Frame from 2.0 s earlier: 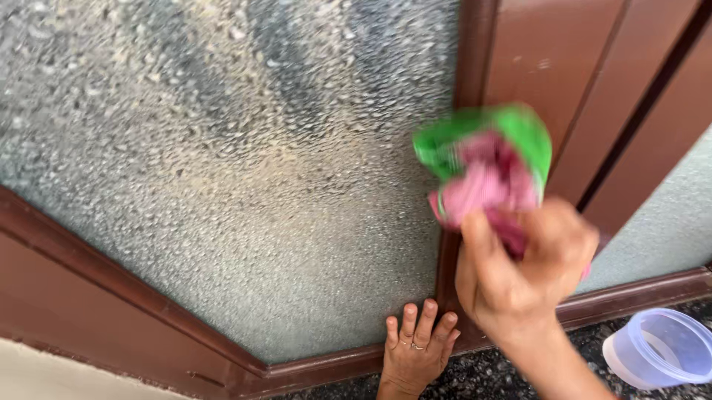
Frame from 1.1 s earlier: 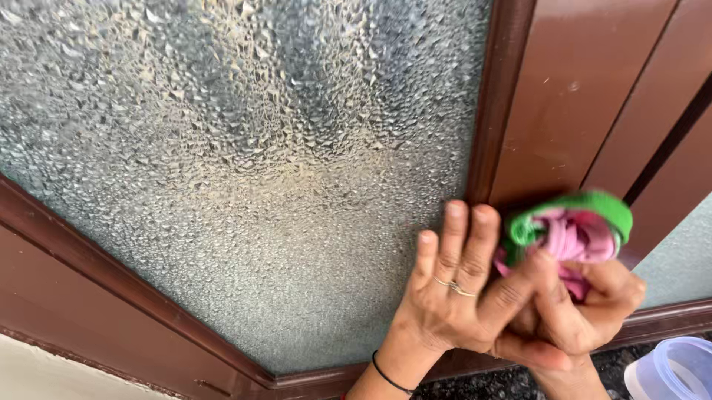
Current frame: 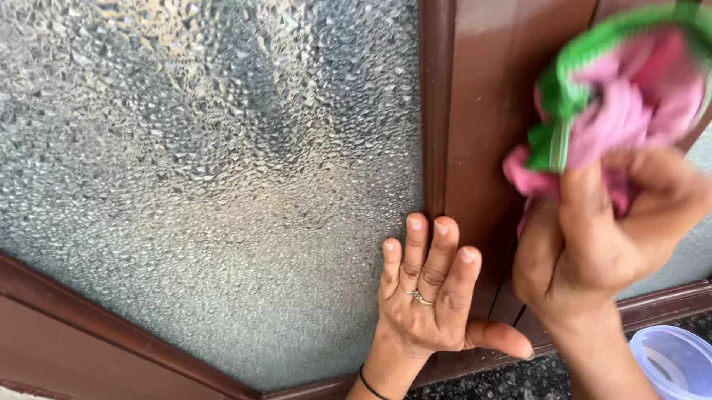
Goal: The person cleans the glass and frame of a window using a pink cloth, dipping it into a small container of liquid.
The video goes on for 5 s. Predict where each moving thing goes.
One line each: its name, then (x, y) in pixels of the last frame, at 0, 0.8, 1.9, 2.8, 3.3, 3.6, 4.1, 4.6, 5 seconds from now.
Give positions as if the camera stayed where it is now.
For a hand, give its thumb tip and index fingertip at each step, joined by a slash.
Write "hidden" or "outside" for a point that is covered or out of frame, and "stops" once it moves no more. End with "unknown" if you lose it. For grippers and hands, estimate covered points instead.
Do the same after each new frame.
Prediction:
pink cloth with green trim: (612, 111) (570, 215) (599, 221) (659, 111) (582, 251) (627, 191) (584, 219) (544, 294) (564, 252)
left hand: (527, 351)/(463, 244) (520, 317)/(477, 229) (512, 309)/(481, 231) (482, 283)/(476, 233) (481, 285)/(478, 234) (479, 280)/(477, 231) (474, 277)/(472, 228) (479, 275)/(479, 226) (472, 273)/(471, 225)
right hand: (571, 205)/(577, 175) (538, 246)/(549, 223) (566, 249)/(595, 204) (624, 189)/(640, 142) (555, 281)/(574, 251) (576, 242)/(602, 207) (551, 266)/(573, 233) (521, 314)/(537, 291) (523, 286)/(539, 254)

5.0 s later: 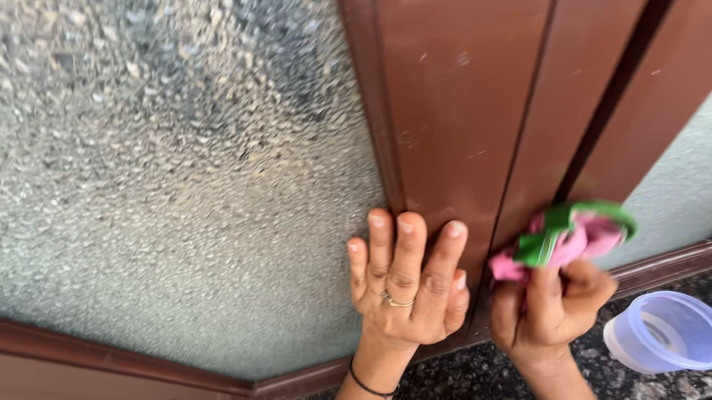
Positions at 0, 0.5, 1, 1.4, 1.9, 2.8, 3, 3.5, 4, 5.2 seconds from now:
pink cloth with green trim: (562, 241) (545, 266) (513, 312) (523, 291) (525, 275) (485, 333) (493, 323) (497, 333) (488, 345) (493, 332)
left hand: (456, 275)/(453, 221) (457, 277)/(454, 223) (451, 271)/(451, 220) (457, 268)/(455, 216) (465, 278)/(466, 224) (454, 270)/(460, 221) (456, 274)/(459, 225) (471, 287)/(481, 268) (461, 290)/(474, 267) (459, 290)/(474, 265)
right hand: (519, 278)/(534, 245) (519, 297)/(534, 275) (493, 338)/(505, 311) (494, 310)/(503, 284) (479, 315)/(499, 291) (464, 364)/(474, 324) (467, 356)/(482, 322) (473, 371)/(481, 335) (470, 376)/(477, 341) (483, 352)/(501, 320)

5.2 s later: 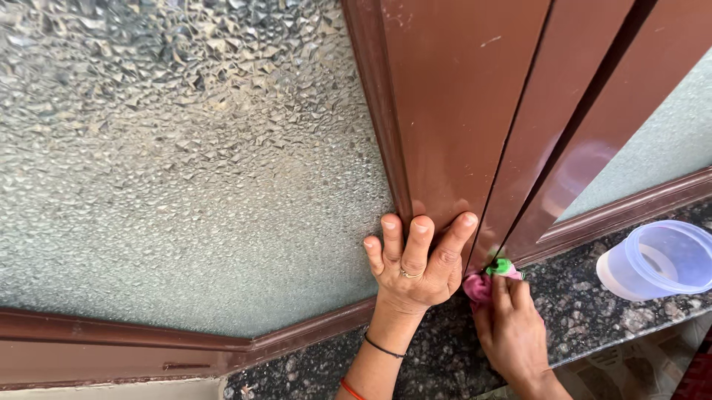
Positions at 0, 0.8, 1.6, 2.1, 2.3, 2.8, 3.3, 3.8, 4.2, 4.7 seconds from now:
pink cloth with green trim: (489, 280) (469, 291) (460, 315) (457, 302) (512, 279) (504, 288) (515, 277) (536, 262) (625, 261) (530, 273)
left hand: (453, 238)/(467, 210) (454, 243)/(469, 216) (451, 248)/(462, 219) (444, 244)/(463, 223) (420, 265)/(447, 248) (403, 300)/(423, 282) (405, 300)/(421, 282) (407, 301)/(424, 283) (406, 310)/(421, 290) (414, 310)/(426, 290)
right hand: (480, 301)/(497, 267) (456, 323)/(474, 285) (421, 340)/(420, 336) (434, 342)/(426, 335) (517, 300)/(504, 287) (488, 315)/(470, 296) (493, 293)/(498, 279) (531, 271)/(544, 253) (531, 243)/(548, 233) (536, 273)/(537, 268)

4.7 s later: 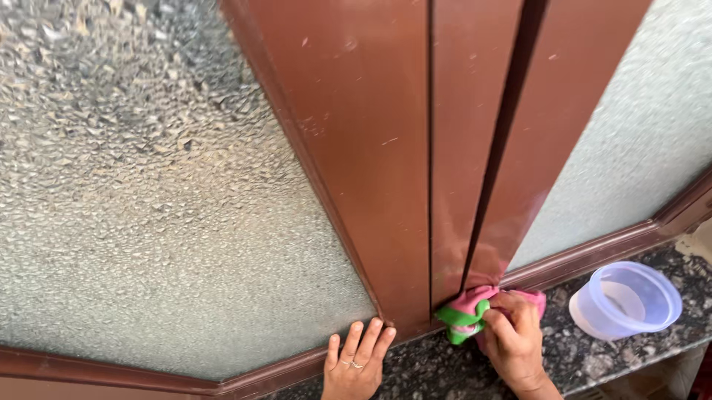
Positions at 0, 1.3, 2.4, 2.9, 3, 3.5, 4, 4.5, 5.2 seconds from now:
pink cloth with green trim: (481, 310) outside (484, 270) (490, 293) (491, 292) (469, 312) (499, 314) (505, 314) (507, 306)
left hand: (379, 345)/(389, 325) (389, 347)/(397, 326) (377, 343)/(385, 322) (373, 340)/(385, 321) (373, 338)/(384, 320) (427, 339)/(429, 316) (433, 326)/(443, 305) (425, 327)/(443, 303) (421, 327)/(442, 304)
right hand: (487, 311)/(486, 306) (528, 44)/(544, 6) (490, 255)/(497, 259) (492, 309)/(485, 299) (499, 303)/(492, 296) (472, 332)/(466, 317) (484, 343)/(472, 321) (486, 338)/(473, 325) (492, 331)/(477, 316)

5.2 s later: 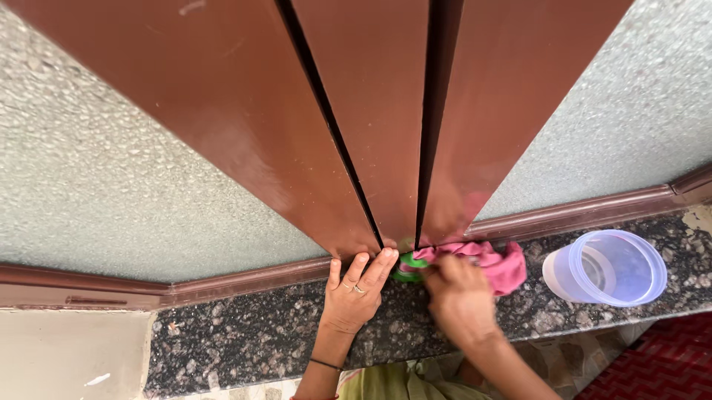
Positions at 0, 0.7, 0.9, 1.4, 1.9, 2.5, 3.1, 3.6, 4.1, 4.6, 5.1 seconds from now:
pink cloth with green trim: (467, 264) (473, 260) (497, 245) (483, 252) (509, 250) outside (579, 221) (613, 236) outside outside outside
small translucent bluish plastic container: (605, 268) (605, 268) (605, 268) (605, 268) (605, 268) (672, 273) (500, 269) (564, 282) stops
left hand: (371, 270)/(397, 251) (372, 273)/(393, 253) (372, 274)/(391, 253) (374, 272)/(392, 252) (630, 320)/(654, 298) outside (526, 318)/(532, 290) (531, 238)/(547, 216) (532, 212)/(540, 184) (532, 207)/(539, 178) (512, 229)/(516, 214)
right hand: (445, 286)/(434, 269) (484, 271)/(482, 237) (502, 260)/(504, 235) (480, 277)/(493, 248) (503, 278)/(508, 239) (691, 238)/(704, 241) (587, 251)/(594, 228) (615, 256)/(610, 234) outside outside outside

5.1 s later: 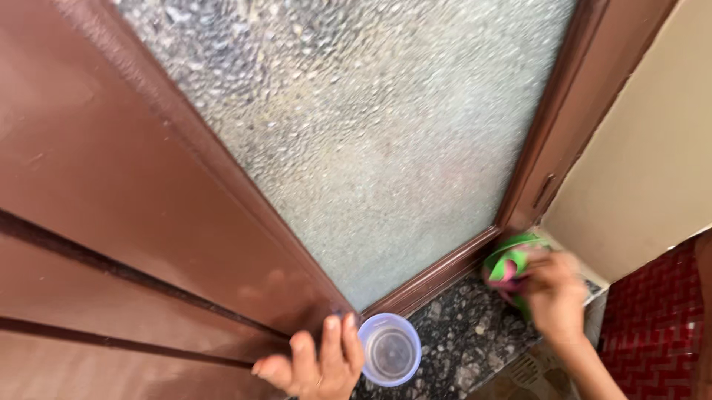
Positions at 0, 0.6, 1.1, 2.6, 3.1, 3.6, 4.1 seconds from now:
pink cloth with green trim: (515, 267) (482, 286) (542, 222) (666, 69) (531, 243) (531, 244) (575, 173)
left hand: (347, 314)/(337, 306) (350, 296)/(359, 270) (353, 294)/(358, 270) (346, 317)/(348, 288) (339, 312)/(344, 287) (350, 302)/(356, 278) (348, 314)/(353, 285)
right hand: (529, 272)/(528, 256) (439, 296)/(455, 271) (526, 215)/(537, 201) (586, 88)/(608, 46) (536, 240)/(532, 232) (523, 249)/(524, 234) (557, 172)/(565, 162)

